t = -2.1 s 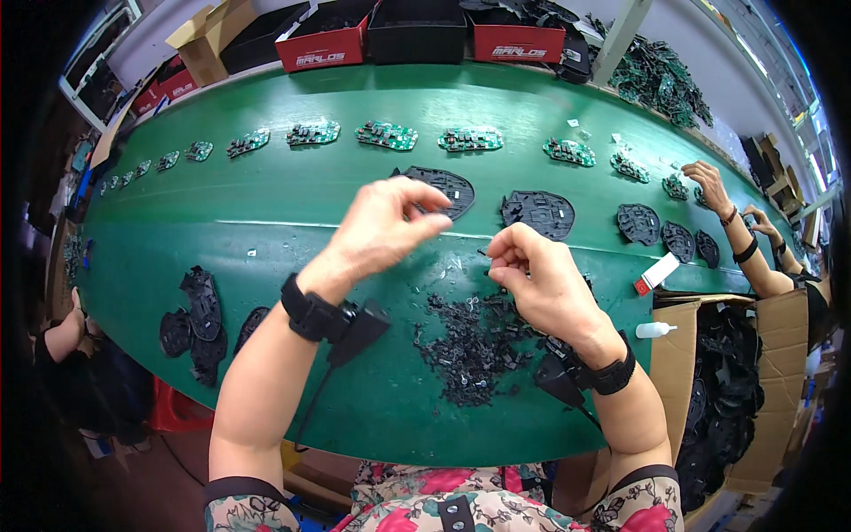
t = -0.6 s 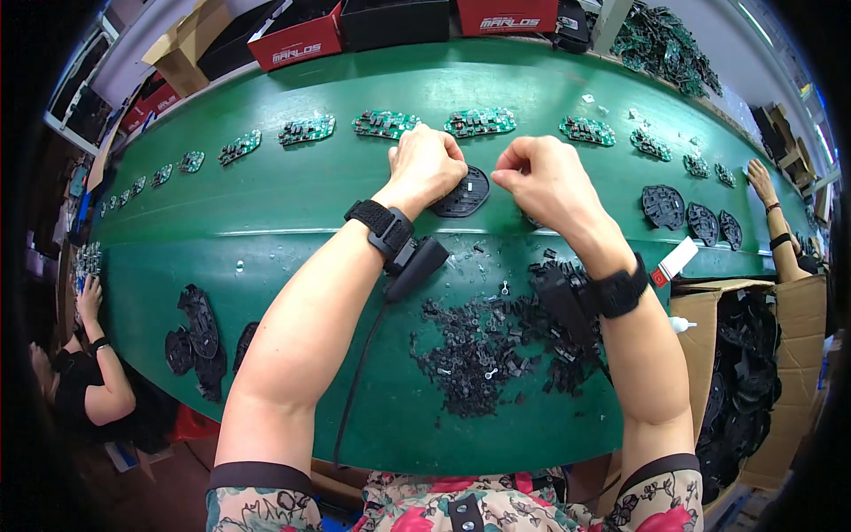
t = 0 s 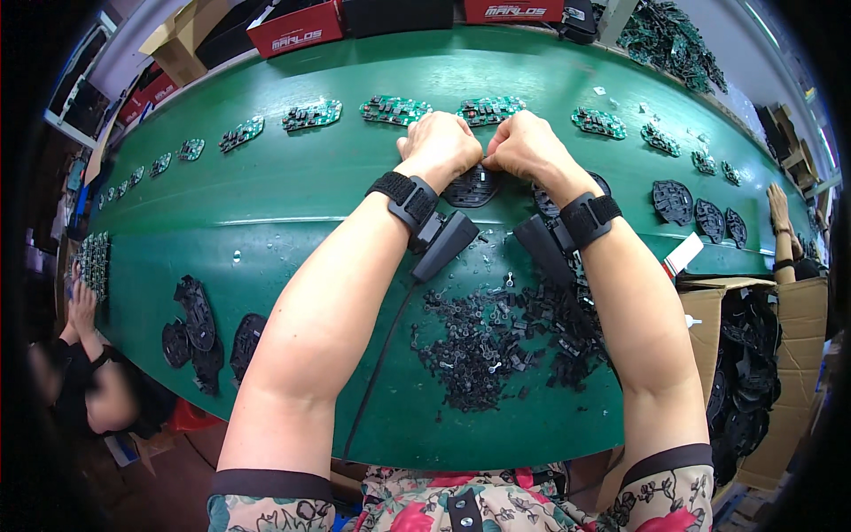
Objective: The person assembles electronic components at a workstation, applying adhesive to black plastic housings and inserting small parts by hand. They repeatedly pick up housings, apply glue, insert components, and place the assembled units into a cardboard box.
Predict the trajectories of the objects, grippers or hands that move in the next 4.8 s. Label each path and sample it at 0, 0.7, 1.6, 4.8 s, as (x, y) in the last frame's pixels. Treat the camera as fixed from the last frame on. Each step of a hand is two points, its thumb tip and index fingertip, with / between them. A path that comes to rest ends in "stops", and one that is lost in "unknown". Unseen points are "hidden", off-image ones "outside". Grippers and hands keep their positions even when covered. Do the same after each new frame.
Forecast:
black plastic mouse housing: (246, 346) hidden (274, 334) (191, 423)
left hand: (467, 155)/(468, 149) (348, 191)/(348, 186) (289, 366)/(266, 338) unknown
right hand: (492, 158)/(495, 154) (578, 216)/(579, 210) (517, 175)/(518, 175) (561, 152)/(573, 146)

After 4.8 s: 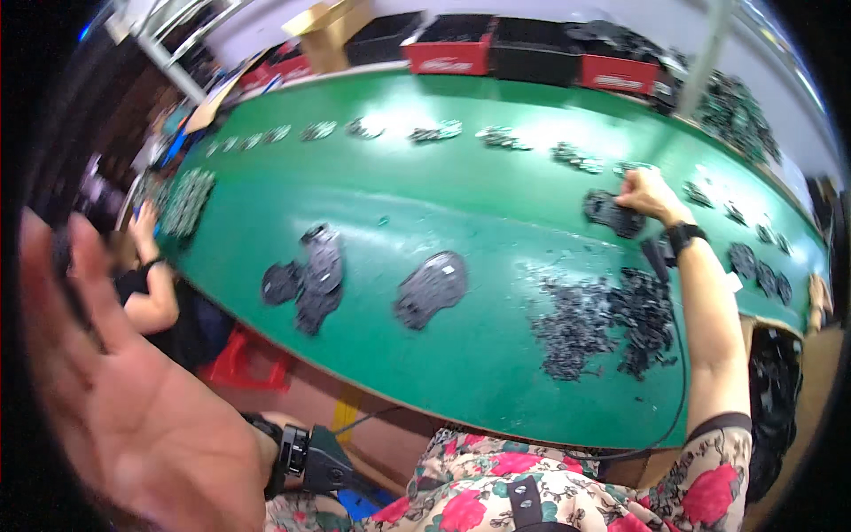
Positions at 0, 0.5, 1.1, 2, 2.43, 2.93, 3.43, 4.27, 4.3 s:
black plastic mouse housing: (431, 289) (415, 298) (426, 283) (504, 194) (518, 194) stops
right hand: (619, 202)/(628, 198) (602, 202)/(607, 198) (595, 235)/(596, 227) (587, 276)/(588, 270) (575, 256)/(569, 249) (546, 240)/(541, 232) (526, 192)/(526, 193) (527, 186)/(531, 182) (527, 186)/(531, 183)

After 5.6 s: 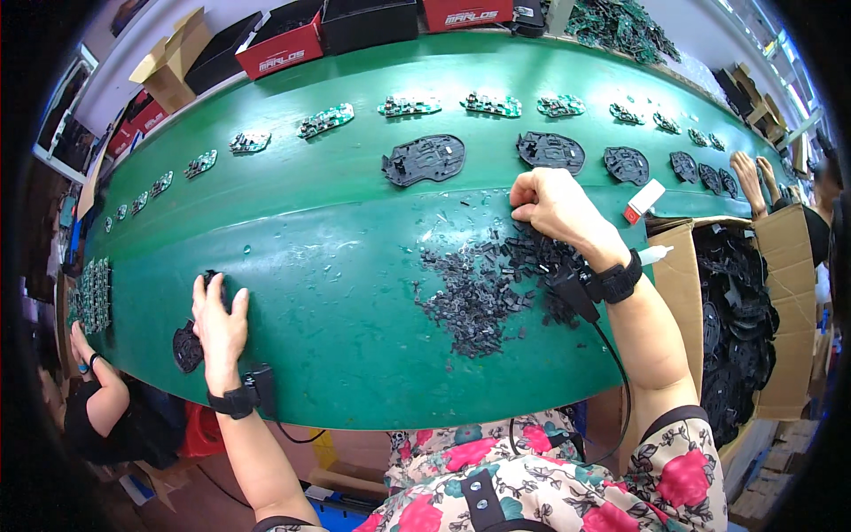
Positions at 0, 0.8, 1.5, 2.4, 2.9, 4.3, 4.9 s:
black plastic mouse housing: (211, 282) (331, 263) (325, 268) (290, 241) (298, 224) (362, 179) (362, 179)
black plastic mouse housing: hidden (260, 318) (314, 311) stops
left hand: (239, 296)/(216, 276) (339, 301)/(326, 259) (298, 335)/(269, 292) (274, 218)/(267, 184) (271, 209)/(268, 203) (302, 206)/(291, 185) (370, 222)/(370, 210)
right hand: (516, 213)/(517, 204) (451, 140)/(451, 137) (455, 145)/(457, 137) (492, 147)/(501, 150) (396, 308)/(403, 284) (414, 256)/(415, 249) (375, 222)/(375, 204)

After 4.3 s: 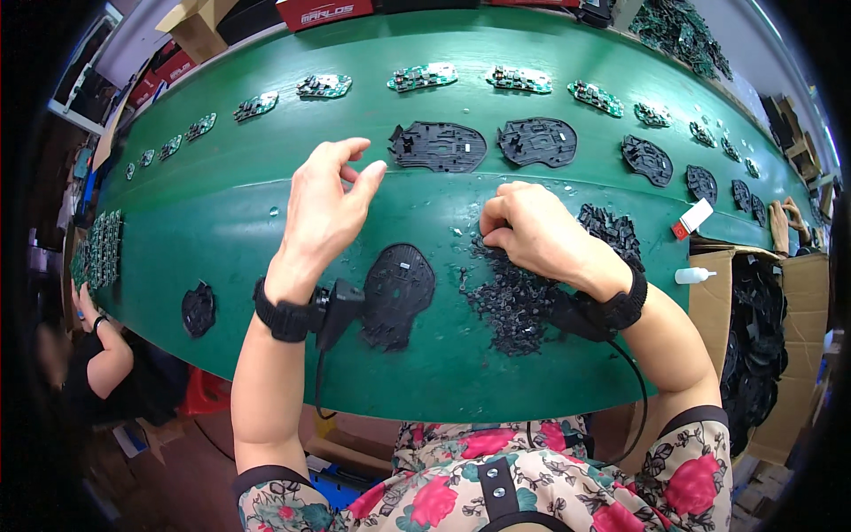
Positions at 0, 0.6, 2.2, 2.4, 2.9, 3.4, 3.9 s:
black plastic mouse housing: (396, 295) (396, 295) (396, 295) (396, 295) (396, 295) (352, 300) (338, 287)
left hand: (377, 168)/(364, 142) (468, 200)/(464, 185) (449, 138)/(443, 132) (448, 134)/(448, 129) (386, 134)/(382, 130) (368, 350)/(326, 304) (339, 344)/(331, 311)
right hand: (493, 239)/(495, 232) (472, 200)/(474, 180) (550, 191)/(556, 184) (573, 187)/(577, 182) (558, 201)/(558, 197) (517, 148)/(522, 148) (507, 197)/(511, 195)

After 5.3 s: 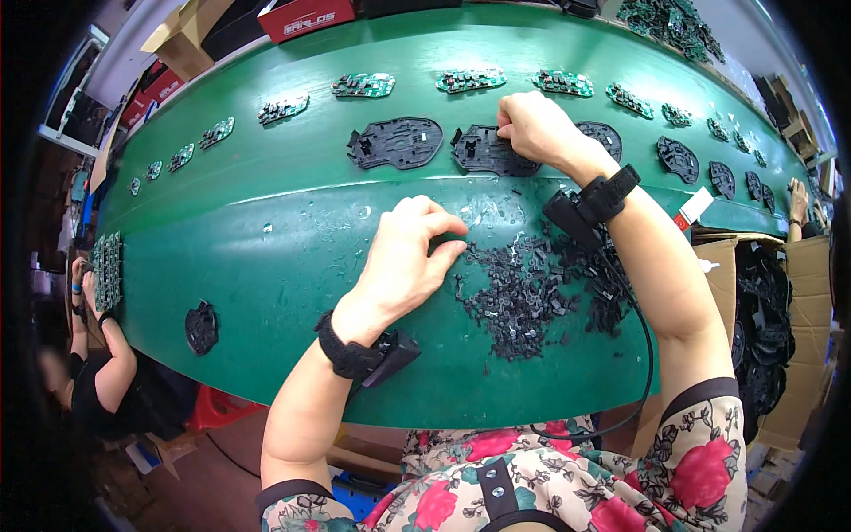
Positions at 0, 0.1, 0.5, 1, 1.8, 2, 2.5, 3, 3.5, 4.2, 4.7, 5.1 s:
left hand: (458, 247)/(461, 230) (459, 250)/(462, 233) (449, 277)/(446, 264) (439, 267)/(430, 263) (438, 260)/(429, 248) (435, 238)/(432, 234) (435, 216)/(429, 216) (416, 128)/(410, 125) (408, 127)/(404, 125) (406, 123)/(401, 120) (410, 122)/(406, 116) (416, 124)/(413, 115)
right hand: (505, 133)/(509, 129) (507, 130)/(509, 127) (524, 150)/(525, 145) (472, 260)/(479, 267) (445, 254)/(444, 264) (445, 239)/(443, 244) (445, 211)/(447, 216) (487, 196)/(487, 195) (489, 224)/(493, 220) (487, 225)/(491, 222) (490, 229)/(492, 228) (472, 232)/(475, 226)

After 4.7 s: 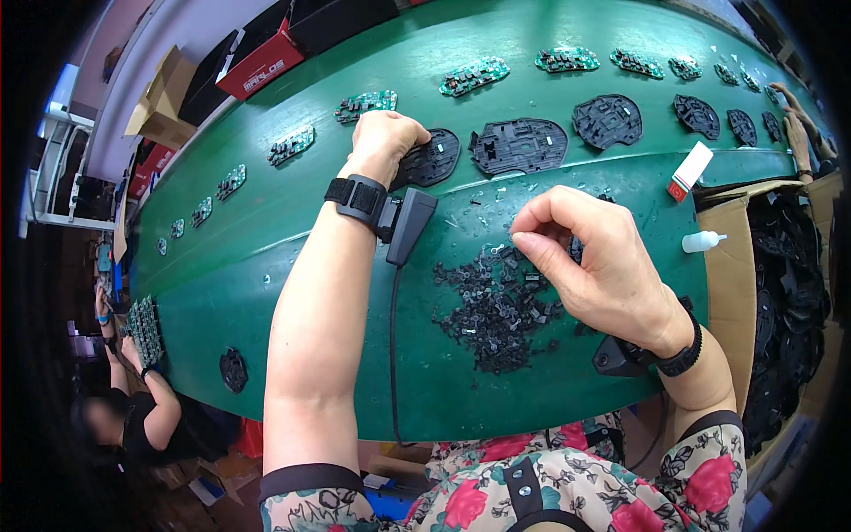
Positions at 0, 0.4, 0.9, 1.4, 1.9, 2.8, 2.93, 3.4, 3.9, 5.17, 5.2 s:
black plastic mouse housing: (233, 368) (233, 368) (233, 368) (233, 368) (233, 368) (233, 368) (216, 371) (240, 321) (336, 292) (311, 276) (310, 278)
left hand: (419, 135)/(415, 130) (427, 136)/(421, 128) (434, 135)/(428, 129) (443, 136)/(430, 128) (445, 134)/(426, 123) (222, 372)/(201, 373) (231, 367)/(211, 362) (285, 343)/(257, 317) (351, 325)/(325, 287) (314, 276)/(297, 261) (314, 279)/(298, 264)
right hand: (530, 236)/(532, 233) (511, 242)/(513, 235) (465, 120)/(470, 111) (461, 132)/(463, 119) (463, 120)/(465, 113) (531, 205)/(536, 195) (525, 202)/(530, 194) (476, 158)/(469, 155) (454, 125)/(445, 116) (458, 129)/(455, 122) (452, 137)/(450, 130)

